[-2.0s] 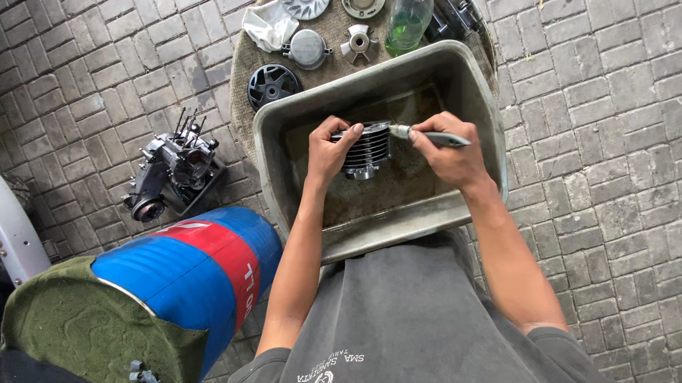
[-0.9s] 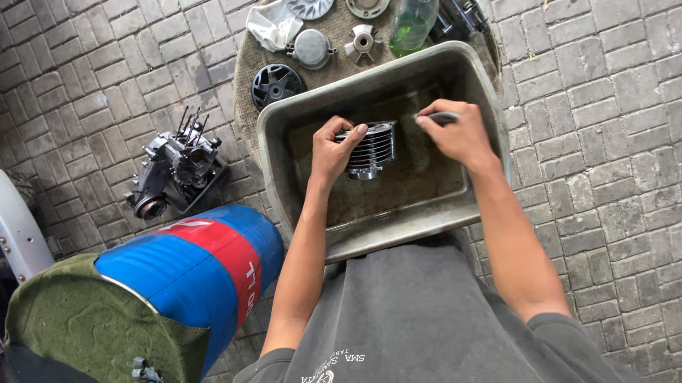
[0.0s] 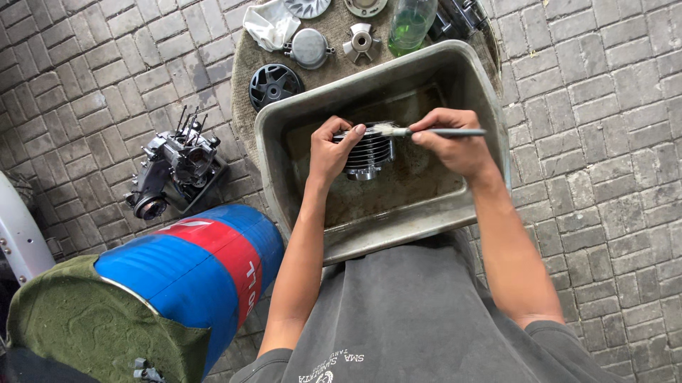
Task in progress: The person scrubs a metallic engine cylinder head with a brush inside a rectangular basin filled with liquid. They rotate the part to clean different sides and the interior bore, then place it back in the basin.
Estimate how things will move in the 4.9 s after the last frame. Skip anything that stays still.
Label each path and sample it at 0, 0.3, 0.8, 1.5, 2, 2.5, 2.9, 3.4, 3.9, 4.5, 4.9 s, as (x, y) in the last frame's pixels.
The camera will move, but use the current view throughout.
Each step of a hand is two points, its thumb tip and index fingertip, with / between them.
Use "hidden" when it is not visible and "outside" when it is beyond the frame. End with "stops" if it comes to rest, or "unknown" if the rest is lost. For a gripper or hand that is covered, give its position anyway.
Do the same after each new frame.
gray-handled paintbrush: (428, 132) (424, 132) (443, 128) (429, 119) (416, 137) (424, 130) (428, 136) (421, 142) (431, 135) (423, 129) (428, 136)
right hand: (414, 134)/(414, 126) (409, 137)/(407, 132) (431, 127)/(429, 122) (417, 122)/(417, 116) (403, 135)/(405, 133) (416, 125)/(417, 125) (416, 140)/(415, 135) (408, 149)/(407, 145) (414, 135)/(416, 128) (413, 137)/(410, 130) (415, 143)/(413, 135)

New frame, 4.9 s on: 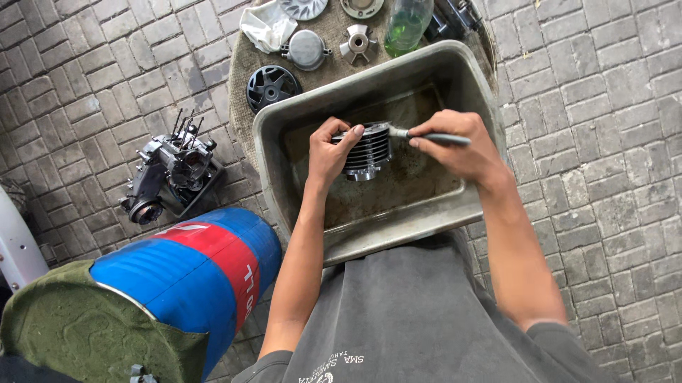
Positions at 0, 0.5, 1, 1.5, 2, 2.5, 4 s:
finned metal engine cylinder: (365, 151) (365, 151) (364, 150) (366, 150) (366, 150) (367, 153) (370, 179)
gray-handled paintbrush: (427, 136) (424, 137) (421, 132) (424, 129) (427, 127) (429, 132) (408, 163)
left hand: (362, 127)/(353, 138) (361, 128)/(353, 138) (360, 127)/(353, 137) (362, 125)/(355, 137) (361, 127)/(353, 139) (362, 137)/(351, 144) (384, 214)/(361, 154)
right hand: (414, 143)/(412, 135) (407, 140)/(407, 135) (409, 136)/(408, 131) (412, 134)/(412, 128) (412, 133)/(412, 126) (423, 136)/(422, 131) (400, 168)/(407, 166)

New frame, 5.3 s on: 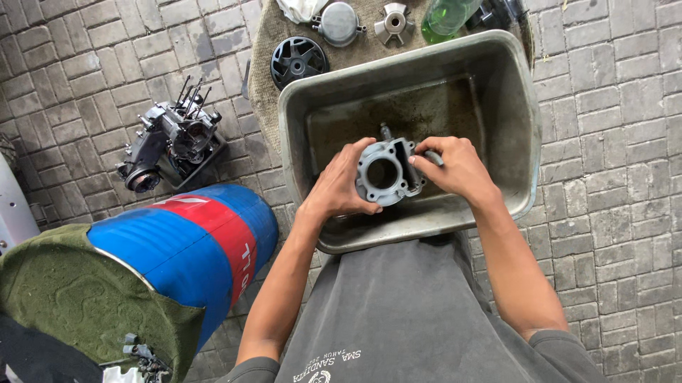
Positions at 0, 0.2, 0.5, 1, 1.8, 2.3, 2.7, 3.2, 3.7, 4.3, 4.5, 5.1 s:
finned metal engine cylinder: (386, 171) (388, 159) (391, 157) (378, 136) (374, 124) (372, 116) (372, 122) stops
gray-handled paintbrush: (428, 156) (434, 156) (433, 163) (443, 150) (467, 113) (438, 145) (421, 154) (424, 135) (420, 145) (403, 161) (405, 158) (413, 151)
left hand: (380, 213)/(377, 138) (381, 197)/(375, 126) (382, 194)/(377, 133) (367, 173)/(379, 107) (367, 154)/(393, 108) (378, 142)/(383, 96) (373, 132)/(375, 88) (372, 134)/(372, 90) stops
right hand: (414, 161)/(413, 154) (422, 160)/(420, 151) (421, 169)/(418, 154) (430, 149)/(428, 142) (459, 112)/(459, 100) (432, 146)/(433, 141) (421, 150)/(416, 153) (413, 130)/(415, 131) (413, 137)/(416, 144) (392, 158)/(401, 163) (394, 153)/(404, 158) (400, 143)/(404, 153)

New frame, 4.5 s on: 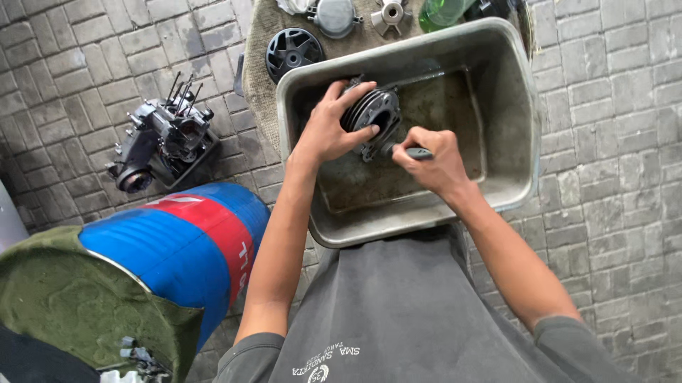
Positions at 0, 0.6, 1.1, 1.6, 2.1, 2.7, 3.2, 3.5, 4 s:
finned metal engine cylinder: (372, 118) (374, 118) (376, 120) (377, 123) (376, 123) (371, 119) (373, 121) (378, 122) (385, 134)
gray-handled paintbrush: (407, 152) (415, 144) (414, 143) (417, 149) (409, 159) (416, 140) (401, 161) (411, 148) (439, 140)
left hand: (376, 133)/(374, 83) (376, 131)/(374, 80) (377, 131)/(375, 83) (377, 129)/(377, 85) (377, 128)/(376, 84) (376, 134)/(370, 84) (378, 136)/(369, 82) (379, 156)/(387, 86) (360, 132)/(406, 139)
right hand: (395, 147)/(405, 152) (401, 136)/(406, 146) (399, 139)/(401, 143) (396, 146)/(405, 150) (395, 162)/(402, 160) (402, 136)/(407, 141) (387, 162)/(391, 161) (402, 149)/(404, 147) (436, 140)/(438, 137)

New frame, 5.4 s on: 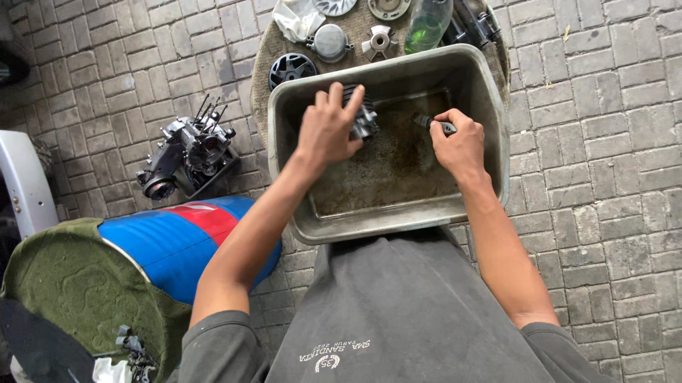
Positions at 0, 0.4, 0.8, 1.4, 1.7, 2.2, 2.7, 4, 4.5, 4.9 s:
finned metal engine cylinder: (355, 114) (361, 125) (362, 129) (359, 129) (361, 130) (363, 132) (365, 133) (379, 128) stops
gray-handled paintbrush: (436, 124) (427, 151) (405, 159) (411, 133) (392, 165) (394, 157) (398, 158) (420, 156) (423, 152) (416, 152)
left hand: (355, 144)/(360, 88) (365, 128)/(358, 89) (365, 128)/(357, 94) (364, 129)/(356, 93) (365, 129)/(356, 93) (365, 128)/(353, 95) (367, 126)/(355, 95) (394, 120)/(379, 99) stops
right hand: (436, 125)/(435, 121) (426, 151)/(422, 157) (402, 154)/(401, 158) (409, 129)/(405, 134) (383, 162)/(386, 163) (386, 154)/(390, 159) (387, 155)/(395, 161) (413, 150)/(420, 160) (417, 146)/(424, 157) (402, 147)/(405, 153)

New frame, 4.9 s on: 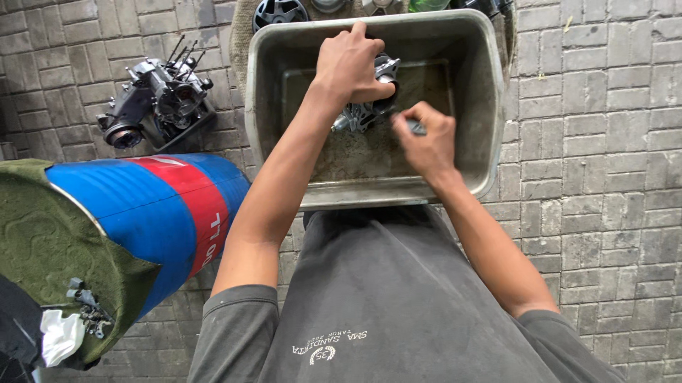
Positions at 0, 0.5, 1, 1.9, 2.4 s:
gray-handled paintbrush: (409, 123) (410, 124) (407, 122) (394, 135) (395, 137)
right hand: (395, 115)/(398, 123) (395, 115)/(400, 122) (394, 123)/(402, 119) (386, 139)/(380, 135) (386, 143)/(380, 139)

